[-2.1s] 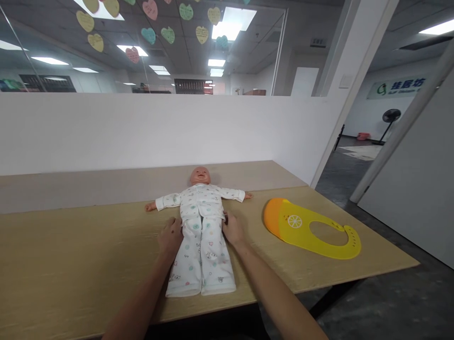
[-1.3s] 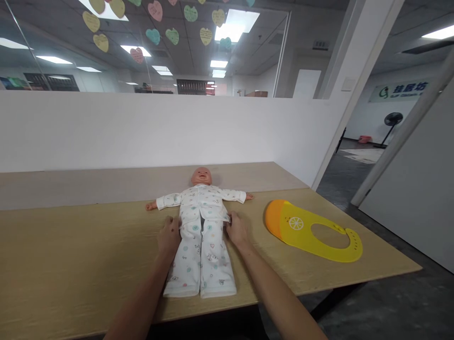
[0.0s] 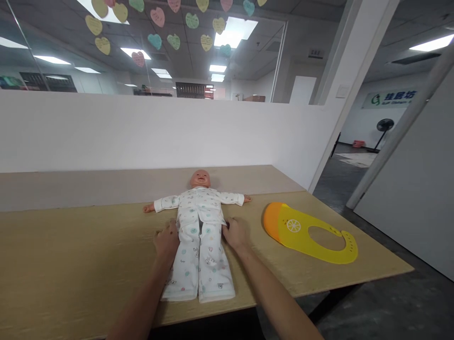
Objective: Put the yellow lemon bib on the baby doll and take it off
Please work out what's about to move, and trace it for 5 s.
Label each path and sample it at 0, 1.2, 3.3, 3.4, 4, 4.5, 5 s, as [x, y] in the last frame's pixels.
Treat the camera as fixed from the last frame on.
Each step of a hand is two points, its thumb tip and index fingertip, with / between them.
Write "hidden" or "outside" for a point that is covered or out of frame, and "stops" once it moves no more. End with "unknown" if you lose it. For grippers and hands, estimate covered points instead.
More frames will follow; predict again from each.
yellow lemon bib: [301, 229] [301, 229] [205, 231] [203, 215] [199, 190] [199, 198] [199, 200]
left hand: [175, 231]/[174, 226] [177, 231]/[173, 232] [164, 225]/[170, 228] [164, 205]/[171, 208] [184, 178]/[185, 177] [190, 184]/[190, 186] [190, 183]/[192, 183]
right hand: [226, 226]/[225, 227] [359, 270]/[359, 266] [242, 207]/[230, 192] [236, 191]/[226, 181] [211, 165]/[210, 170] [213, 179]/[214, 184] [212, 181]/[211, 182]

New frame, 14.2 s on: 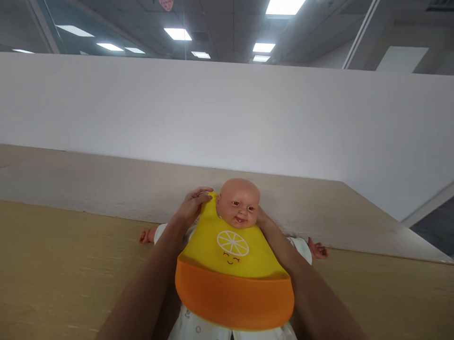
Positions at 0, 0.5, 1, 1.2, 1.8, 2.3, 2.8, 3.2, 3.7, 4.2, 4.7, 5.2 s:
yellow lemon bib: [233, 257] [230, 255] [227, 254] [226, 251] [226, 246] [227, 245] [227, 245] [226, 246] [225, 243] [225, 240] [225, 234] [228, 238]
left hand: [212, 199]/[212, 193] [218, 201]/[216, 201] [214, 202]/[215, 202] [211, 205]/[214, 204] [209, 208]/[213, 209] [208, 208]/[213, 207] [210, 206]/[214, 210] [212, 205]/[217, 208] [213, 207]/[215, 207] [210, 216]/[210, 204] [206, 210]/[204, 205] [189, 246]/[191, 239]

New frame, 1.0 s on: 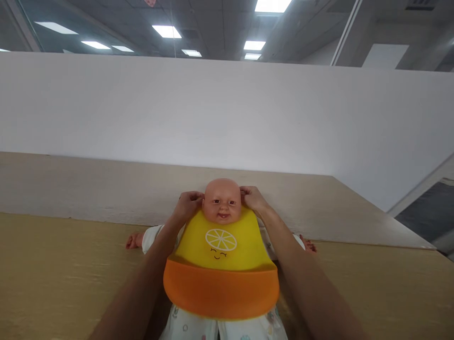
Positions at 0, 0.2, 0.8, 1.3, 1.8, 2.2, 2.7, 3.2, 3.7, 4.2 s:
yellow lemon bib: [221, 253] [220, 250] [220, 245] [221, 244] [221, 244] [220, 245] [219, 242] [218, 239] [218, 233] [220, 237]
left hand: [206, 201]/[207, 201] [204, 205]/[207, 204] [202, 208]/[206, 208] [201, 208]/[207, 207] [203, 205]/[207, 210] [205, 204]/[210, 208] [206, 206]/[208, 207] [202, 215]/[202, 203] [198, 210]/[197, 205] [179, 247]/[182, 240]
right hand: [238, 200]/[231, 195] [240, 202]/[231, 198] [237, 207]/[230, 204] [235, 206]/[229, 203] [236, 205]/[231, 202] [238, 206]/[231, 202] [239, 207]/[236, 204] [248, 221]/[254, 205] [247, 214]/[254, 202] [259, 245]/[263, 231]

